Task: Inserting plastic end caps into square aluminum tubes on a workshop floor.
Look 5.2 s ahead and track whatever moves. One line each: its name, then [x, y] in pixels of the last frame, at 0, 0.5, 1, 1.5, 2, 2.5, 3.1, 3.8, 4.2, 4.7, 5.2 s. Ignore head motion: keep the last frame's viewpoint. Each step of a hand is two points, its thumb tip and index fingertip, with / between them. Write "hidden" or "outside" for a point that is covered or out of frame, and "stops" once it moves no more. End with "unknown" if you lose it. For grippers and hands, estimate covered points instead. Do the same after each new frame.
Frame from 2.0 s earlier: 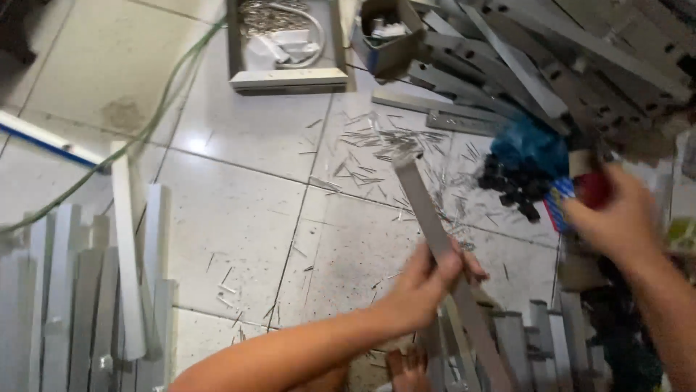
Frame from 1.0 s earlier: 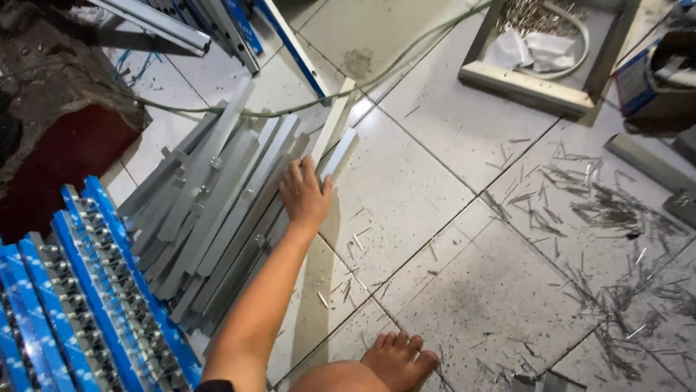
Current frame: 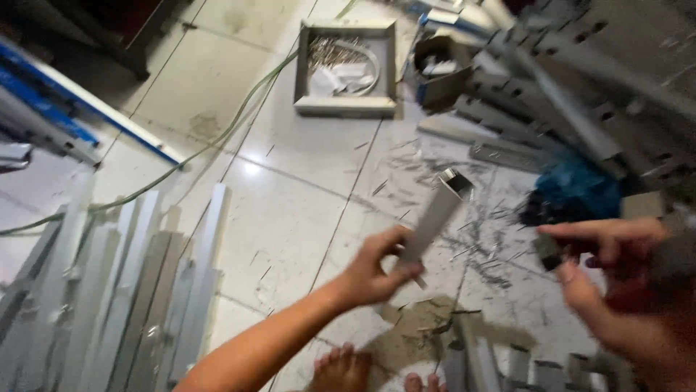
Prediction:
red-handled pliers: [647, 278] outside [649, 300] [592, 323] [599, 332] [609, 354] outside [634, 223] [529, 240] [543, 239] [611, 213]
square aluminum tube: [428, 231] [488, 252] [462, 258] [429, 294] [440, 307] [444, 299] [434, 283] [369, 211] [293, 209] [321, 214] [363, 211]
black plastic end cap: [547, 252] [591, 307] [523, 266] [483, 298] [510, 318] [487, 312] [489, 327] [371, 196] [216, 172] [246, 179] hidden
left hand: [417, 267]/[418, 248] [488, 290]/[486, 255] [458, 291]/[462, 259] [480, 312]/[486, 277] [492, 343]/[503, 308] [492, 329]/[484, 304] [500, 315]/[489, 295] [409, 226]/[394, 190] [301, 203]/[275, 195] [356, 243]/[334, 212] [430, 232]/[439, 208]
right hand: [569, 271]/[599, 253] [617, 299]/outside [540, 272]/[588, 268] [540, 308]/[547, 298] [596, 348]/[573, 334] [535, 330]/[575, 326] [628, 346]/[632, 318] [586, 268]/[598, 253] [537, 262]/[549, 249] [547, 258]/[557, 241] [519, 241]/[552, 217]

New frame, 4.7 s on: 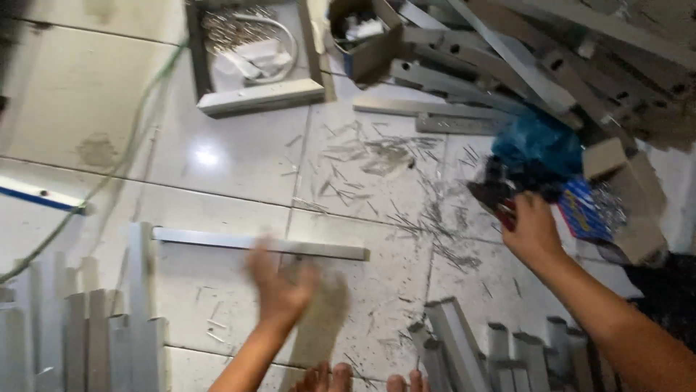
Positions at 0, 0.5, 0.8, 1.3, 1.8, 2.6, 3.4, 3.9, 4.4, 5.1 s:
red-handled pliers: [500, 205] [565, 218] [629, 303] [601, 265] [597, 351] [502, 284] [449, 282] [503, 235] [569, 171] [486, 214]
square aluminum tube: [261, 244] [292, 258] [394, 294] [384, 298] [350, 334] [310, 374] [274, 388] [319, 309] [462, 335] hidden
black plastic end cap: hidden [466, 233] [430, 287] [433, 254] [422, 291] [398, 319] [361, 347] [422, 278] [450, 248] hidden
left hand: [309, 264]/[276, 237] [377, 259]/[379, 234] [409, 299]/[419, 258] [412, 301]/[417, 271] [395, 320]/[400, 286] [372, 379]/[387, 331] outside/[362, 338] [386, 295]/[380, 277] [475, 327]/[464, 304] [171, 283]/[129, 272]
right hand: [507, 223]/[514, 204] [472, 257]/[502, 233] [452, 318]/[513, 302] [452, 276]/[500, 261] [435, 313]/[495, 314] [431, 344]/[420, 278] [510, 331]/[506, 313] [509, 352]/[505, 318] [554, 191]/[567, 170] [425, 254]/[427, 258]

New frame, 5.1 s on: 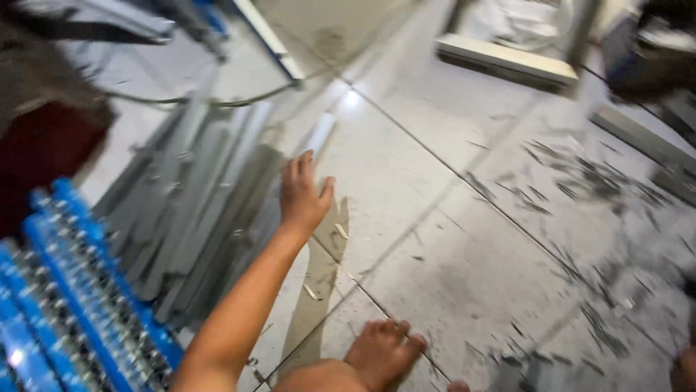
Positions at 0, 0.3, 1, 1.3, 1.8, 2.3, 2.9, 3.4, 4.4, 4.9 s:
red-handled pliers: [695, 326] [628, 314] outside outside outside outside outside [575, 387] outside outside
square aluminum tube: [304, 169] [286, 174] [626, 322] [587, 366] [535, 384] [574, 377] [531, 380] [453, 332] [434, 246] [410, 178]
black plastic end cap: hidden hidden outside outside outside outside outside [516, 355] [391, 230] [410, 65]
left hand: [334, 182]/[315, 155] [300, 169]/[290, 156] [605, 360]/[652, 305] outside/[659, 379] outside outside outside/[598, 385] [518, 385]/[528, 359] [487, 266]/[478, 257] [434, 152]/[419, 155]
right hand: [564, 311]/[563, 316] [418, 339]/[406, 350] outside outside outside outside outside outside outside [694, 306]/outside

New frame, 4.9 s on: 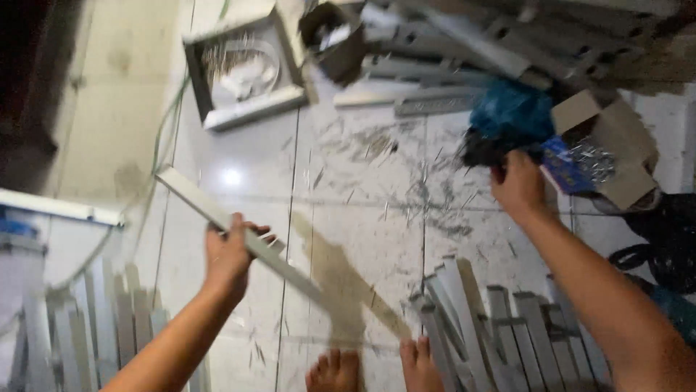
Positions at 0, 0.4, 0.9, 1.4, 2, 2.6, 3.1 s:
red-handled pliers: [497, 166] [509, 171] [431, 217] [504, 305] [471, 346] [497, 249] [384, 291]
square aluminum tube: [245, 236] [296, 248] [288, 238] [319, 311] [298, 320] [291, 290] [287, 318]
black plastic end cap: [161, 171] [199, 225] [188, 223] hidden hidden hidden hidden
black plastic end cap: hidden hidden [387, 242] [362, 294] [351, 298] [317, 272] hidden
left hand: [233, 212]/[232, 219] [268, 245]/[250, 246] [359, 257]/[360, 241] [332, 319]/[334, 295] [328, 328]/[332, 298] [296, 307]/[306, 271] [306, 322]/[319, 287]
right hand: [493, 173]/[505, 165] [504, 197]/[501, 178] [397, 250]/[406, 235] [386, 318]/[422, 309] [372, 330]/[397, 327] [445, 298]/[455, 292] [440, 312]/[419, 290]

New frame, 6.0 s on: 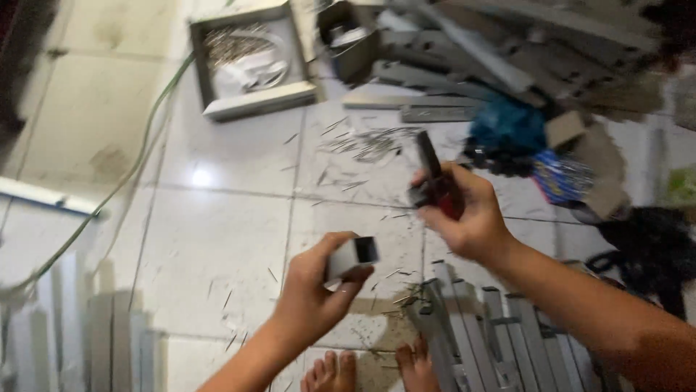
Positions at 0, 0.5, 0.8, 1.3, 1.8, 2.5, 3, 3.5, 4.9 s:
red-handled pliers: [437, 180] [475, 245] [458, 284] [541, 261] [401, 302] [510, 250] [518, 251] [473, 252] [477, 164]
square aluminum tube: [346, 259] [373, 272] [383, 273] [383, 280] [377, 266] [362, 230] [356, 275] [368, 313] [273, 217]
black plastic end cap: [419, 196] hidden hidden hidden hidden [384, 205] [402, 239] [418, 287] [181, 177]
left hand: [367, 270]/[362, 245] [437, 267]/[436, 240] [419, 284]/[426, 261] [406, 281]/[409, 271] [406, 269]/[393, 258] [383, 232]/[390, 207] [400, 262]/[403, 259] [442, 310]/[440, 287] [251, 191]/[221, 196]
right hand: [428, 211]/[420, 183] [493, 272]/[458, 231] [507, 308]/[452, 263] [435, 310]/[435, 300] [420, 313]/[412, 281] [512, 257]/[490, 243] [533, 290]/[527, 245] [540, 300]/[522, 260] [483, 189]/[496, 175]

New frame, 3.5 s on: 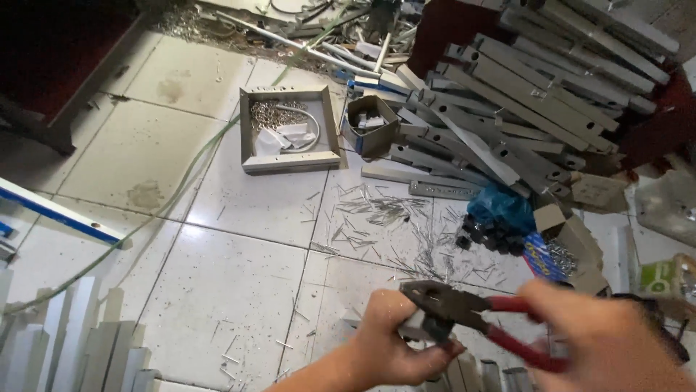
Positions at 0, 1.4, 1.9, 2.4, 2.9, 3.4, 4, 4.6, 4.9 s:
red-handled pliers: [478, 314] [480, 241] [443, 234] [492, 214] [560, 341] [505, 308] [493, 271] [425, 241] [422, 238]
square aluminum tube: [408, 324] [289, 271] [291, 271] [343, 256] [383, 308] [386, 310] [346, 301] [304, 286] [309, 288]
black plastic end cap: [437, 324] [217, 223] [226, 223] hidden hidden hidden hidden hidden hidden
black plastic end cap: hidden hidden hidden [446, 247] [450, 298] [457, 297] [415, 283] [352, 255] [365, 261]
left hand: [457, 346]/[455, 325] [275, 243]/[246, 244] [356, 327]/[365, 296] [406, 276]/[407, 252] [433, 323]/[432, 291] [435, 329]/[435, 300] [394, 306]/[390, 280] [352, 285]/[346, 256] [361, 287]/[353, 261]
right hand: [539, 363]/[521, 324] [486, 265]/[497, 253] [461, 249]/[466, 240] [458, 253]/[467, 239] [465, 325]/[500, 312] [472, 325]/[479, 299] [423, 304]/[426, 262] [465, 279]/[455, 254] [463, 276]/[453, 248]

